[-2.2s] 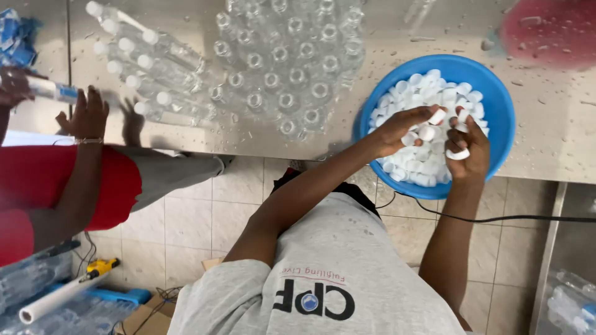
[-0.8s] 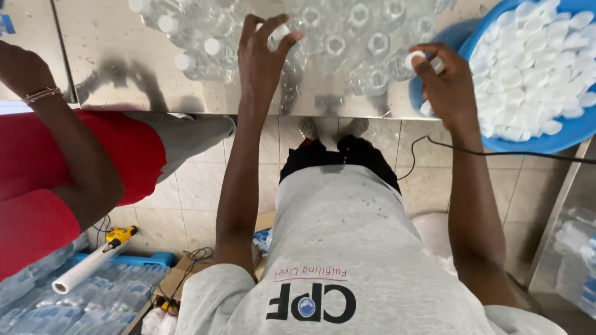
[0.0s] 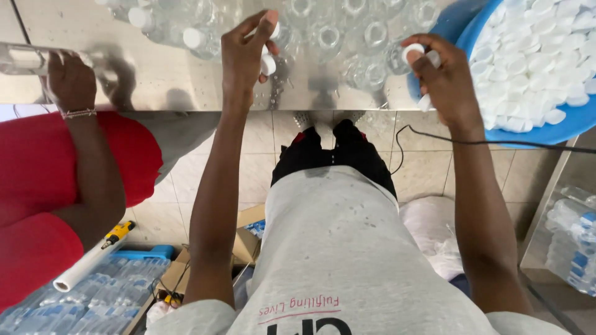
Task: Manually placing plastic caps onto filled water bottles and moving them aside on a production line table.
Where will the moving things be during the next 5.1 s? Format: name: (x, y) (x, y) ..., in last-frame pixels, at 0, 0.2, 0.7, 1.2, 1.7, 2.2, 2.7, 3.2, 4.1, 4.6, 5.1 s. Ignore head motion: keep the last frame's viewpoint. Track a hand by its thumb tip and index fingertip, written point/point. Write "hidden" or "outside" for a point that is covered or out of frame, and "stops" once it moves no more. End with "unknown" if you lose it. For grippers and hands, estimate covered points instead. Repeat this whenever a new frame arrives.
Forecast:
handful of white bottle caps: (268, 52) (270, 54) (256, 81) (404, 117) (379, 128) (367, 106) (333, 99) (302, 56) (320, 38) (303, 84) (282, 5)
handful of white bottle caps: (422, 63) (418, 60) (451, 78) (440, 85) (421, 71) (410, 102) (413, 75) (400, 29) (377, 26) (420, 26) (373, 72)
left hand: (273, 23)/(274, 15) (271, 27)/(271, 15) (256, 55)/(250, 45) (430, 115)/(424, 100) (396, 118)/(396, 109) (383, 87)/(386, 79) (336, 82)/(340, 65) (312, 37)/(302, 29) (338, 17)/(331, 15) (315, 61)/(310, 44) (297, 3)/outside
right hand: (409, 53)/(401, 49) (405, 51)/(398, 49) (460, 32)/(435, 39) (466, 42)/(444, 54) (430, 53)/(419, 46) (407, 86)/(397, 77) (413, 61)/(401, 56) (393, 21)/(391, 15) (371, 26)/(363, 30) (419, 38)/(400, 15) (361, 85)/(363, 66)

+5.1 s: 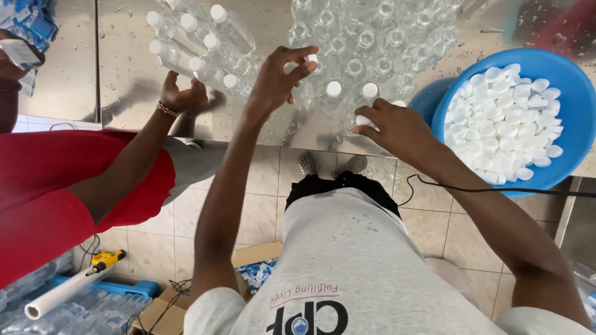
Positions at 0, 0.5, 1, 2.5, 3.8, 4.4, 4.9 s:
handful of white bottle caps: (302, 66) (298, 59) (303, 59) (283, 25) (287, 43) (264, 51) (311, 66)
handful of white bottle caps: (366, 120) (368, 121) (368, 115) (438, 97) (405, 80) hidden hidden
handful of white bottle caps: hidden hidden hidden hidden hidden (512, 93) (489, 84)
left hand: (312, 66)/(314, 49) (311, 70)/(313, 54) (319, 68)/(318, 63) (306, 29)/(297, 19) (298, 20)/(303, 23) (271, 30)/(268, 10) (319, 59)/(317, 45)
right hand: (356, 127)/(359, 115) (364, 132)/(369, 116) (358, 125)/(359, 117) (444, 83)/(434, 87) (404, 76)/(400, 73) (494, 86)/(499, 82) (480, 85)/(494, 75)

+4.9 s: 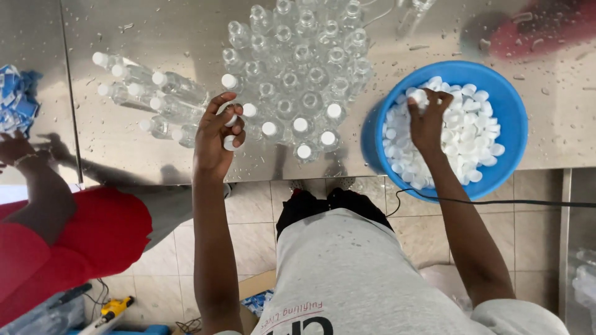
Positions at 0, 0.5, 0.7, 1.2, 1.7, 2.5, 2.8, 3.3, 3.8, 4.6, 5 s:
handful of white bottle caps: (229, 115) (213, 84) (242, 88) (260, 86) (263, 87) (269, 86) (265, 85) (252, 102) (272, 103) (286, 104) (284, 104)
handful of white bottle caps: (419, 98) (439, 124) (431, 122) (424, 127) (402, 108) (347, 89) (342, 82) (368, 107) (334, 102) (309, 88) (314, 95)
left hand: (233, 109)/(233, 96) (223, 83)/(224, 69) (254, 91)/(251, 84) (266, 92)/(268, 76) (270, 94)/(271, 81) (274, 84)/(274, 84) (272, 82)/(270, 80) (256, 110)/(250, 75) (287, 103)/(284, 90) (290, 101)/(292, 94) (289, 104)/(291, 95)
right hand: (411, 100)/(422, 89) (447, 107)/(441, 112) (440, 107)/(436, 109) (441, 100)/(417, 115) (396, 93)/(392, 88) (345, 77)/(336, 77) (344, 73)/(335, 74) (361, 96)/(355, 88) (328, 107)/(318, 101) (304, 91)/(299, 83) (306, 99)/(308, 91)

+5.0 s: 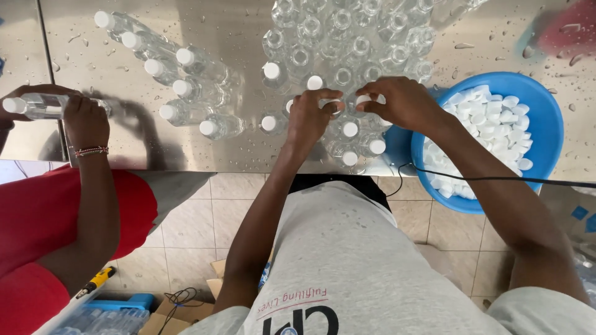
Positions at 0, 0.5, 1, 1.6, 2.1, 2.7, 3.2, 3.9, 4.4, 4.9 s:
handful of white bottle caps: (368, 100) (365, 104) (368, 99) (432, 77) (426, 84) (432, 79) (433, 80) hidden hidden hidden
left hand: (338, 106)/(340, 95) (334, 103)/(342, 98) (333, 104)/(340, 96) (266, 136)/(269, 122) (285, 147)/(253, 124) (228, 105)/(176, 127) (232, 114)/(191, 118) (291, 133)/(264, 112) stops
right hand: (360, 104)/(360, 94) (359, 105)/(354, 101) (361, 106)/(363, 92) (424, 73)/(431, 41) (423, 82)/(418, 61) (430, 81)/(423, 62) (426, 80)/(421, 74) outside outside outside

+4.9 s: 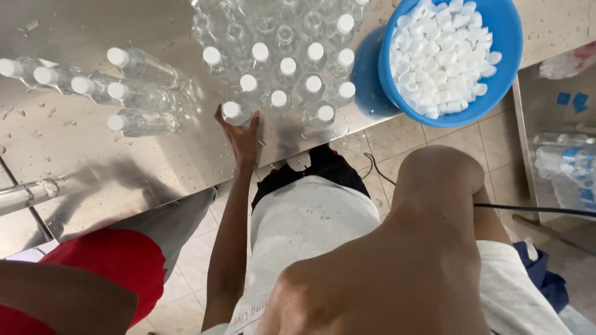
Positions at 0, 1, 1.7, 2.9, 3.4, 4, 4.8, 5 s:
clear water bottle: (239, 115) (235, 178) (223, 201) (156, 118) (144, 123) stops
clear water bottle: (222, 69) (222, 69) (222, 69) (184, 97) (217, 145) (203, 142) (195, 162) (173, 209)
left hand: (256, 113)/(222, 105) (249, 193)/(251, 149) (247, 213)/(249, 173) (182, 114)/(141, 116) (239, 149)/(238, 122) (215, 140)/(228, 118) (241, 174)/(220, 128) (226, 209)/(237, 165)
right hand: (274, 297)/(260, 305) (257, 149)/(237, 143) (255, 156)/(268, 152) (190, 98)/(189, 74) (192, 102)/(199, 88) (203, 82)/(194, 85) (230, 107)/(234, 105) (245, 167)/(221, 147)

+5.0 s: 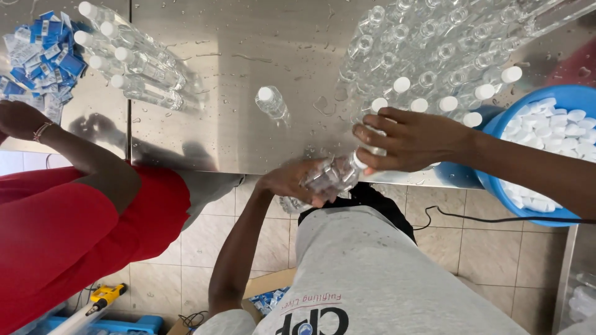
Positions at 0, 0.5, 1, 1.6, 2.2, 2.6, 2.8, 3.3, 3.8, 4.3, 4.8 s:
clear water bottle: (321, 182) (320, 163) (262, 123) (274, 112) stops
clear water bottle: (371, 111) (371, 111) (379, 111) (344, 153) (344, 162) (328, 182) (320, 155) (260, 146) (258, 134) stops
clear water bottle: (392, 94) (392, 94) (392, 94) (392, 94) (392, 94) (392, 94) (392, 94) (391, 96) (347, 149) (338, 136) (333, 181)
left hand: (324, 203)/(344, 170) (318, 180)/(320, 150) (283, 128)/(246, 121) (347, 187)/(350, 154) (341, 191)/(351, 164) (331, 202)/(339, 180) (304, 160)/(310, 142) (279, 137)/(248, 136) (349, 176)/(325, 134) (343, 154)/(346, 134) (318, 201)/(341, 186)
right hand: (367, 175)/(357, 150) (347, 151)/(369, 160) (379, 114)/(381, 101) (362, 145)/(353, 119) (379, 143)/(398, 139) (361, 148)/(378, 157) (351, 138)/(372, 152) (394, 97)/(401, 79) (366, 143)/(365, 126) (369, 102)/(358, 91) (365, 158)/(377, 141)

